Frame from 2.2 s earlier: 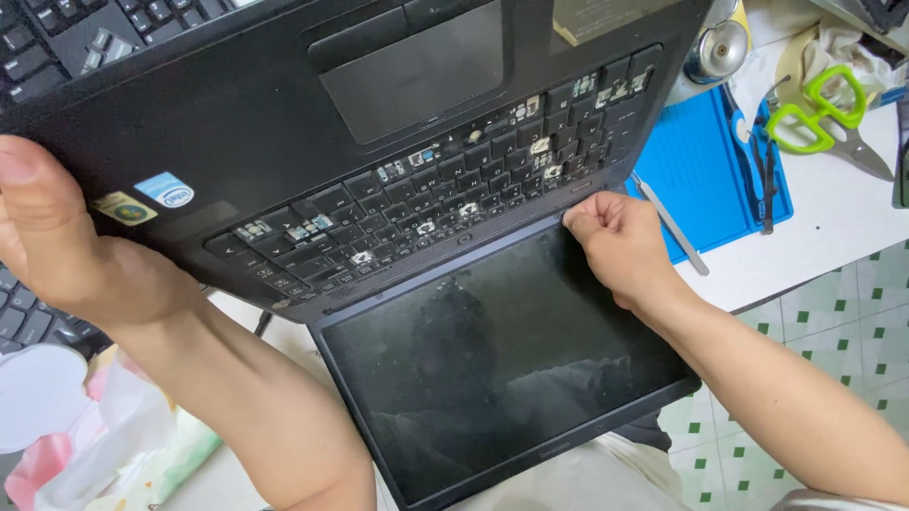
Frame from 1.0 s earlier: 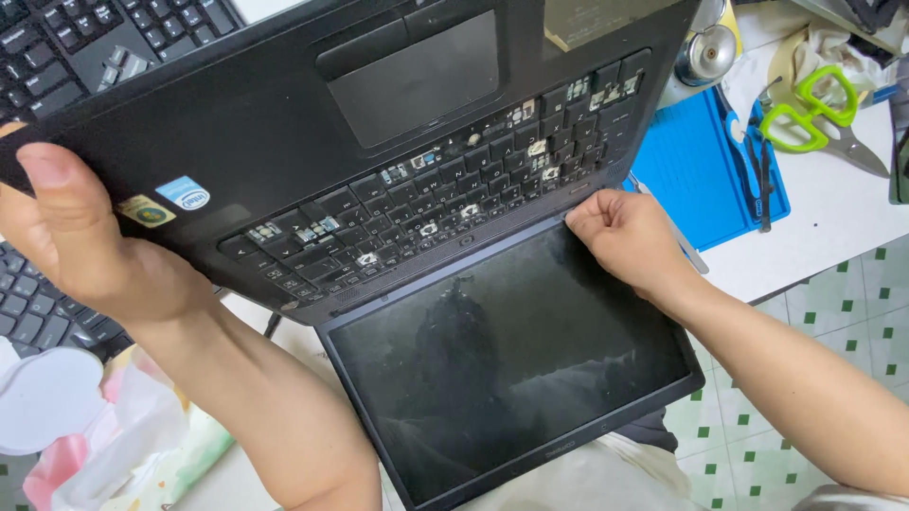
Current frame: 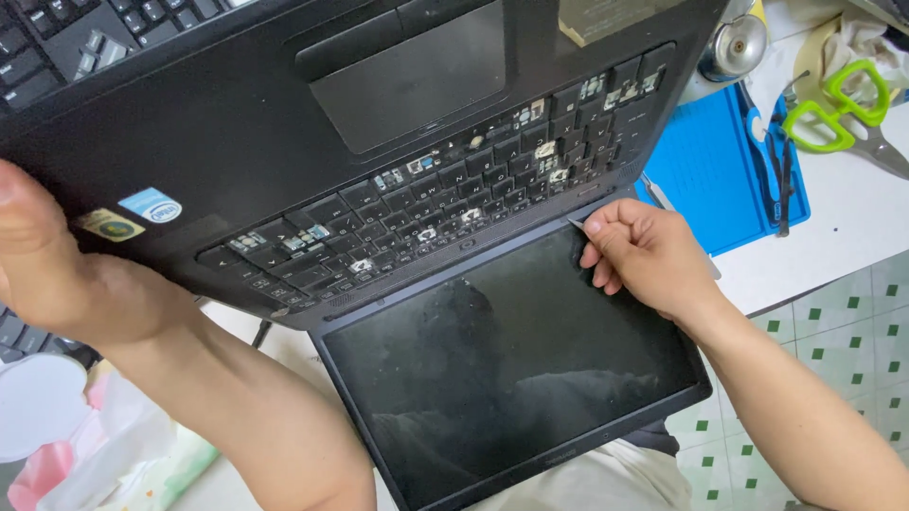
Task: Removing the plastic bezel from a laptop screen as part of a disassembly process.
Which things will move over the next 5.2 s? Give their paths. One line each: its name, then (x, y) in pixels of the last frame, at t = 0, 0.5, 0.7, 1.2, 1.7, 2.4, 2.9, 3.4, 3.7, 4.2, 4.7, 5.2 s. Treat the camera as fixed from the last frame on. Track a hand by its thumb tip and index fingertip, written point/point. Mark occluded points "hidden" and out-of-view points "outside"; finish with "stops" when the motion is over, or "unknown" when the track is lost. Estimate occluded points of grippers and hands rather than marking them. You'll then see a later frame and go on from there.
left hand: (3, 179)/outside outside outside outside outside outside outside outside outside outside stops
right hand: (592, 223)/(587, 241) (591, 222)/(586, 240) (587, 221)/(583, 242) (583, 224)/(575, 238) (577, 228)/(572, 241) (571, 228)/(568, 243) (580, 230)/(572, 239) (580, 232)/(571, 241) (579, 233)/(572, 240) (575, 230)/(570, 241) (570, 225)/(571, 237) (569, 224)/(570, 236)

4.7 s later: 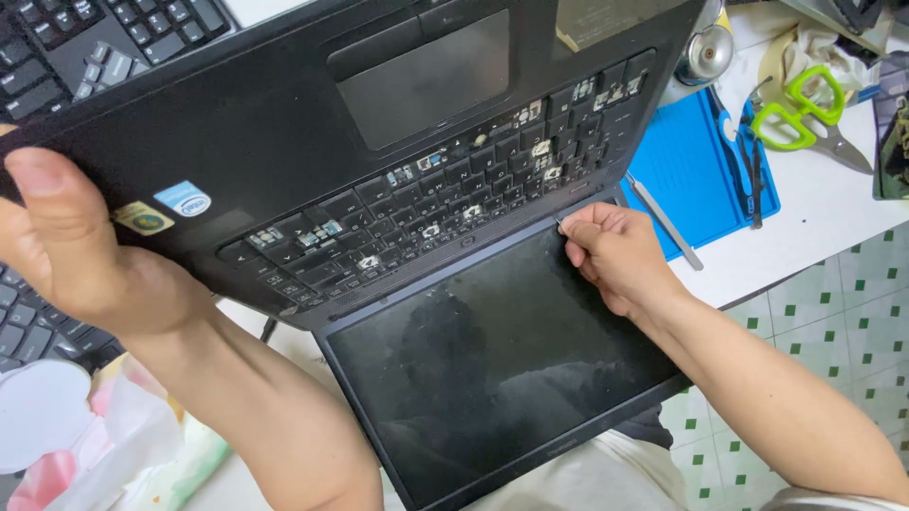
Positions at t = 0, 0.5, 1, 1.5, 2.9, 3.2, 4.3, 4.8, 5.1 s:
left hand: (29, 167)/outside (25, 167)/outside (26, 170)/outside (29, 173)/(14, 111) (26, 170)/(28, 109) (22, 164)/(13, 98) (9, 172)/outside stops

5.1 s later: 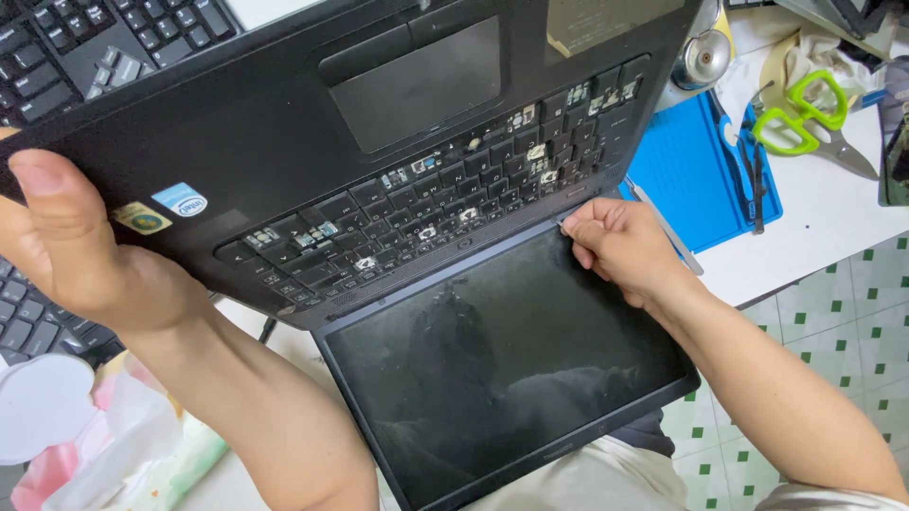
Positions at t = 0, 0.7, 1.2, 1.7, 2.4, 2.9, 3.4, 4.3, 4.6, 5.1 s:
left hand: (31, 168)/outside (37, 164)/(23, 107) (30, 165)/outside (35, 166)/outside (35, 165)/(49, 132) (38, 166)/(34, 93) (32, 160)/(85, 148) (33, 165)/(84, 148) (36, 166)/(2, 91) (67, 179)/(54, 122)

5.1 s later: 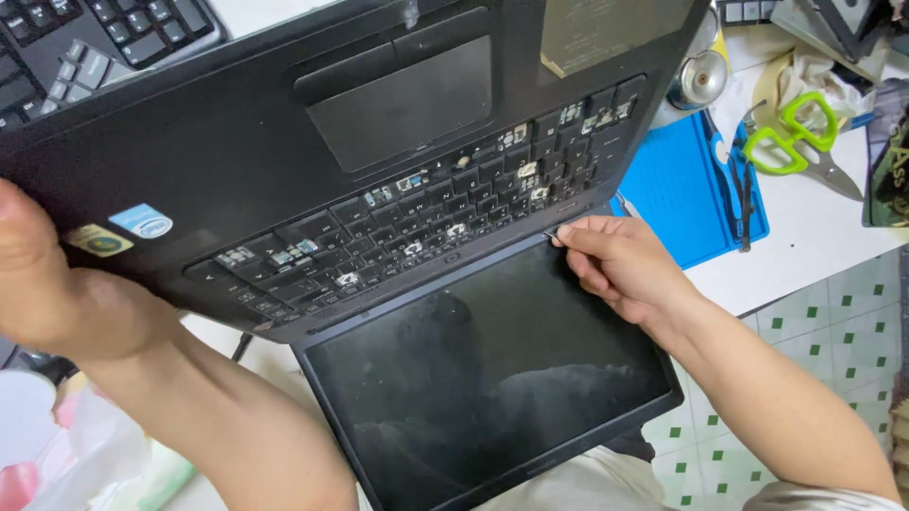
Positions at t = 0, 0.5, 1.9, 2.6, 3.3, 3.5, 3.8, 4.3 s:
small metal scalpel blade: (551, 234) (618, 236) (549, 235) (550, 233) (557, 232) stops
left hand: (1, 199)/outside (11, 225)/outside unknown
right hand: (561, 233)/(558, 244) (627, 235)/(622, 235) (580, 243)/(566, 236) (565, 243)/(569, 238) (564, 240)/(562, 236) stops

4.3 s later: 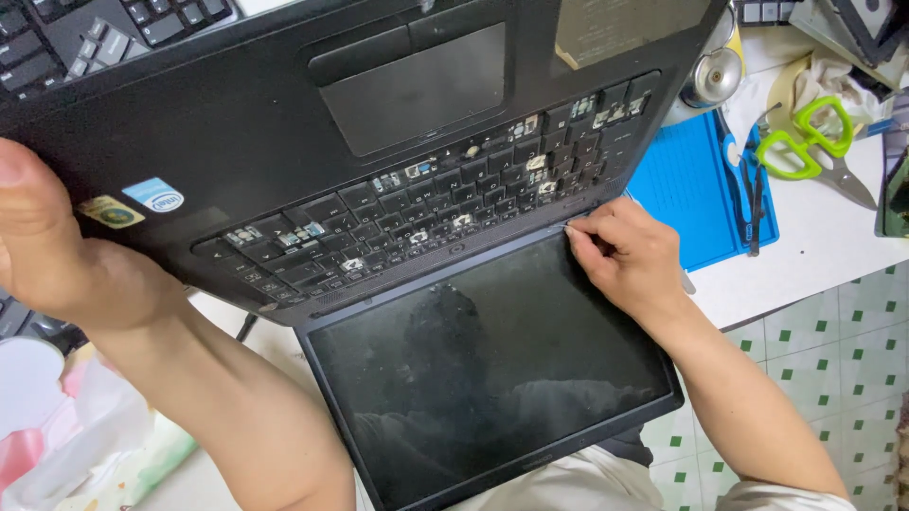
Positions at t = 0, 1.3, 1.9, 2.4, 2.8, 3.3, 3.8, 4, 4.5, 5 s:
black laptop: (416, 223) (415, 225) (408, 224) (410, 224) (412, 223) (427, 224) (425, 221) (419, 221) (392, 192) (404, 214)
small metal scalpel blade: (565, 226) (664, 212) stops
left hand: (7, 156)/(3, 75) outside/(1, 64) outside outside outside (13, 171)/(10, 100) (0, 181)/(27, 161) outside/(46, 217) outside/(46, 236) (22, 228)/(71, 252)
right hand: (573, 230)/(570, 231) (585, 244)/(584, 230) (550, 228)/(565, 237) (550, 225)/(562, 255) (614, 219)/(613, 229) (703, 192)/(703, 199) (680, 183)/(678, 189) (670, 186)/(679, 199) (577, 253)/(556, 234) (575, 247)/(557, 236)

